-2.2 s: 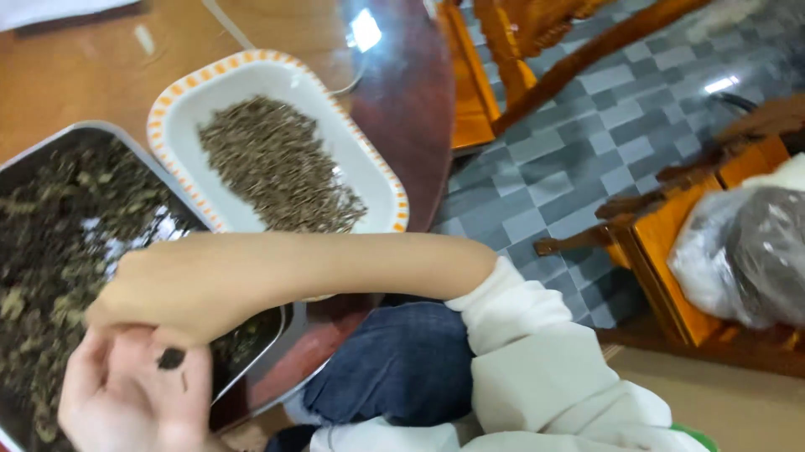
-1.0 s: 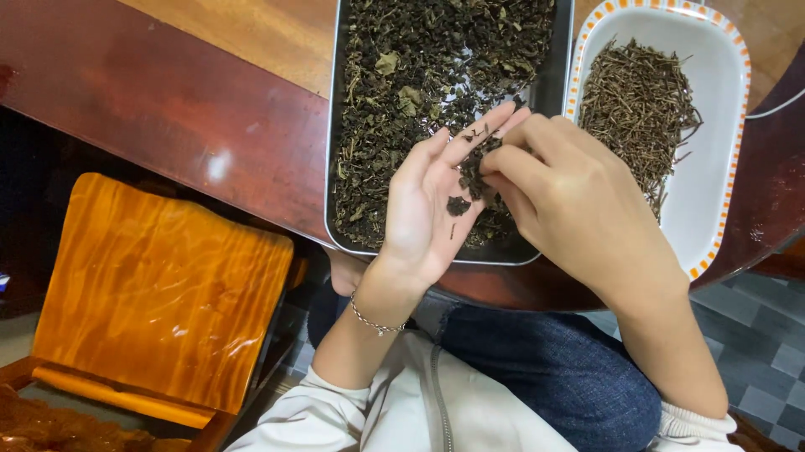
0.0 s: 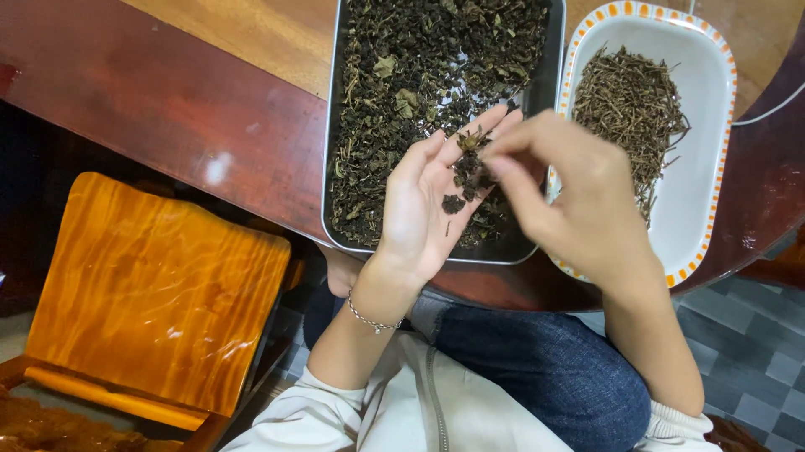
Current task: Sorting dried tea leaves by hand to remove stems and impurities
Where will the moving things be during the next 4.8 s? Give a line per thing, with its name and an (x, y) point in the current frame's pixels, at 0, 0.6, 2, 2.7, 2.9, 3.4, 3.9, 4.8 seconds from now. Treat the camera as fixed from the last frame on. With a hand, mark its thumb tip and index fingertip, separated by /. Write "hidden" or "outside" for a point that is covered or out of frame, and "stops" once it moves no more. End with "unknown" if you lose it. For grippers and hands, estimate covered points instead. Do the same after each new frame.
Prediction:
small clump of dried tea leaves: (469, 169) (459, 189) hidden hidden hidden hidden hidden hidden
handful of dried tea leaves: hidden hidden hidden hidden hidden hidden (421, 114) (439, 165)
left hand: (446, 132)/(504, 108) (448, 131)/(507, 110) (461, 172)/(486, 117) (412, 170)/(486, 136) (486, 104)/(533, 71) (507, 87)/(510, 81) (419, 82)/(420, 108) (425, 118)/(462, 97)
right hand: (491, 159)/(489, 164) (468, 179)/(475, 180) (591, 165)/(596, 157) (601, 157)/(591, 144) (601, 155)/(590, 142) (600, 152)/(589, 139) (592, 158)/(588, 142) (516, 158)/(513, 137)

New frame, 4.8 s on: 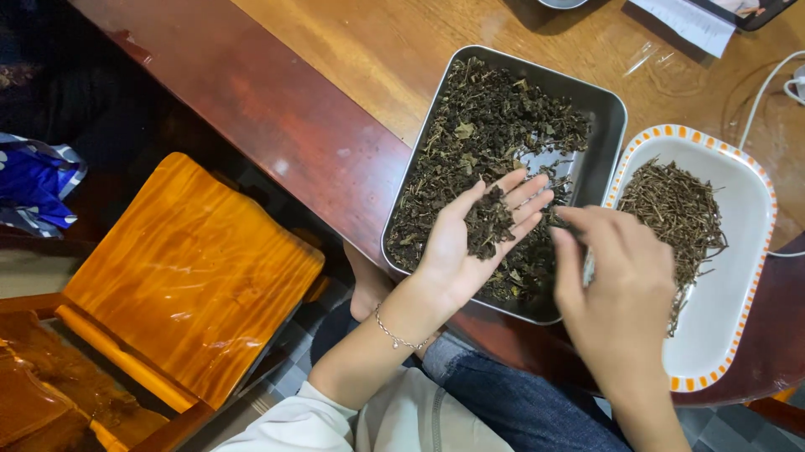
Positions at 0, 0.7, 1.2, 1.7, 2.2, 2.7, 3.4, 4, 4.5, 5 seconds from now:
handful of dried tea leaves: (488, 222) (493, 228) (500, 238) (501, 239) stops
thin tea stem: hidden hidden hidden hidden (502, 255) (594, 260) hidden hidden hidden hidden
left hand: (486, 181)/(522, 171) (491, 187)/(538, 173) (507, 199)/(559, 196) (504, 199)/(556, 194) (503, 197)/(555, 192) (503, 198)/(547, 187) (511, 200)/(561, 197) (516, 202)/(564, 199) (512, 198)/(562, 194) (507, 202)/(561, 191)
right hand: (561, 233)/(562, 215) (538, 238)/(536, 228) (512, 247)/(513, 236) (532, 239)/(527, 238) (522, 244)/(522, 248) (609, 261)/(603, 261) (532, 250)/(539, 232) (526, 243)/(530, 245) (555, 245)/(558, 249) (588, 268)/(572, 267)

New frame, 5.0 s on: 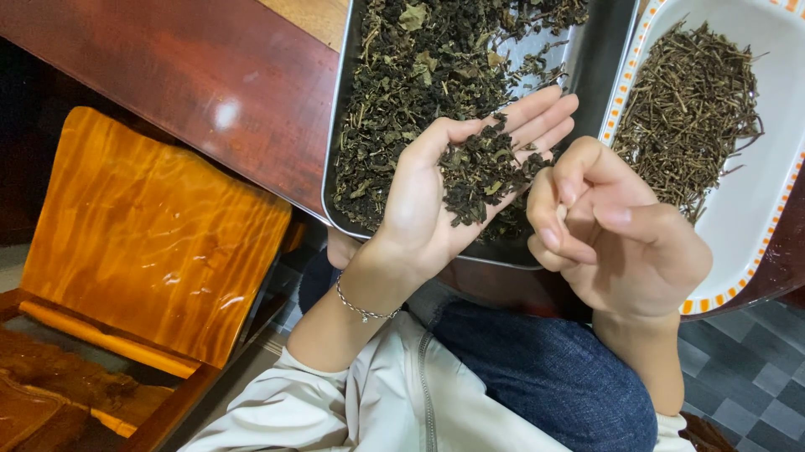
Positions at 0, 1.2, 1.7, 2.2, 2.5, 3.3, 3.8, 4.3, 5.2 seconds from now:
right hand: (596, 213)/(572, 209) (575, 162)/(567, 173) (582, 185)/(578, 184) (499, 179)/(506, 164) (536, 163)/(539, 174) (497, 178)/(508, 160) (534, 156)/(531, 159) (592, 155)/(604, 193) (635, 157)/(652, 136)

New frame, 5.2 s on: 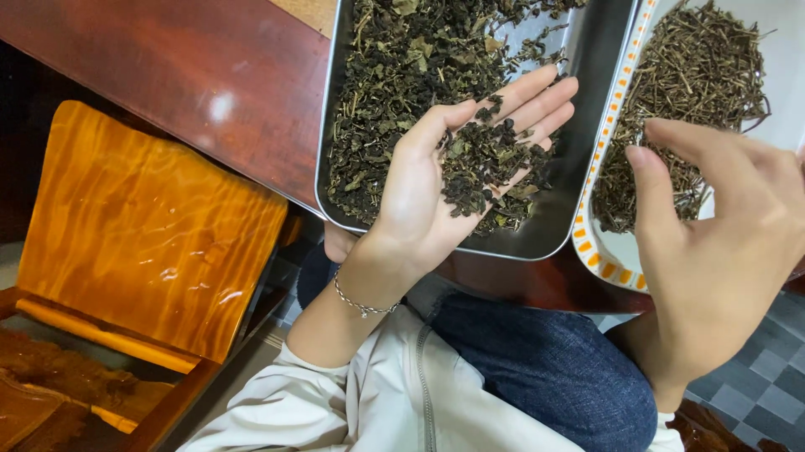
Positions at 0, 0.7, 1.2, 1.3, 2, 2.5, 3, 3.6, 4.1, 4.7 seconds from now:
left hand: (474, 105)/(551, 75) (493, 109)/(570, 89) (489, 110)/(565, 84) (488, 111)/(565, 87) (498, 114)/(573, 94) (499, 114)/(569, 93) (493, 110)/(568, 87) (486, 109)/(560, 81) stops
right hand: (638, 144)/(657, 122) (532, 164)/(531, 168) (586, 141)/(587, 140) (624, 122)/(619, 121) (554, 145)/(563, 136) (544, 152)/(545, 154) (607, 143)/(606, 158) (511, 196)/(515, 204) (499, 196)/(506, 185) (522, 174)/(526, 178)

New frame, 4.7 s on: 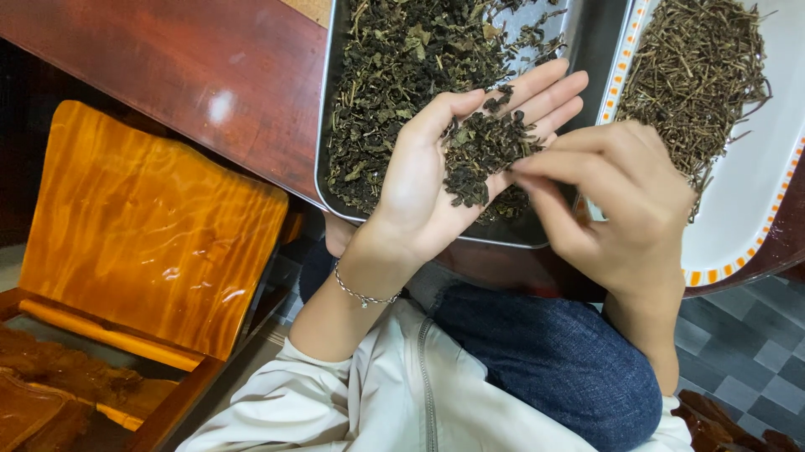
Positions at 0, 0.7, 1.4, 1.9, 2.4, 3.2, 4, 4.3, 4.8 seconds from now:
left hand: (485, 93)/(562, 64) (494, 98)/(571, 78) (492, 95)/(567, 70) (488, 90)/(563, 64) (490, 94)/(564, 62) (490, 93)/(565, 63) (503, 97)/(579, 73) (493, 95)/(568, 69) (494, 94)/(569, 72)
right hand: (522, 160)/(526, 163) (521, 171)/(504, 179) (534, 165)/(540, 162) (549, 143)/(555, 164) (537, 150)/(564, 151) (555, 139)/(569, 156) (541, 146)/(551, 153) (619, 120)/(622, 122) (604, 112)/(605, 112)

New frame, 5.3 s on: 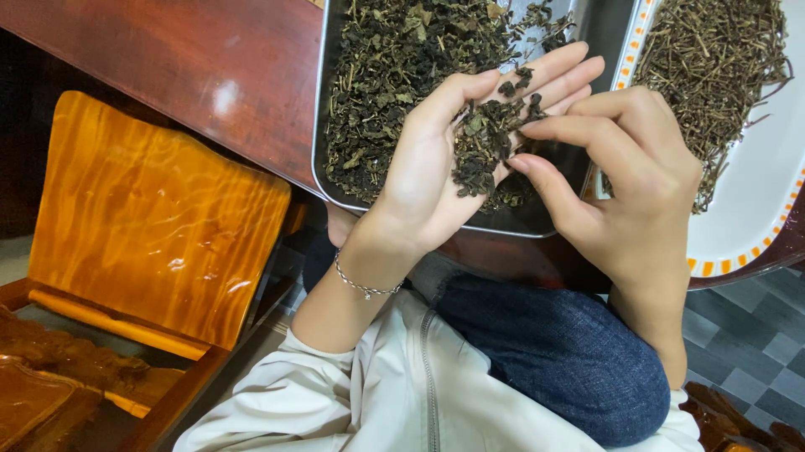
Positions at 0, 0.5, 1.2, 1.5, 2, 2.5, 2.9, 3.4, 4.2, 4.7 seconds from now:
handful of dried tea leaves: (489, 137) (491, 136) (489, 135) (489, 135) (486, 129) (484, 144) (487, 145) (493, 137) (489, 134) (498, 123)
left hand: (495, 74)/(580, 51) (495, 74)/(576, 51) (494, 77)/(570, 54) (490, 74)/(568, 48) (484, 71)/(561, 39) (504, 80)/(583, 65) (503, 76)/(581, 55) (504, 74)/(581, 54) (500, 78)/(575, 59) (497, 79)/(576, 62)
right hand: (515, 144)/(533, 125) (522, 141)/(533, 140) (524, 155)/(526, 147) (521, 145)/(521, 140) (615, 96)/(628, 85) (475, 146)/(485, 138) (542, 120)/(565, 130) (567, 133)/(549, 132) (497, 156)/(497, 141) (472, 152)/(465, 130)

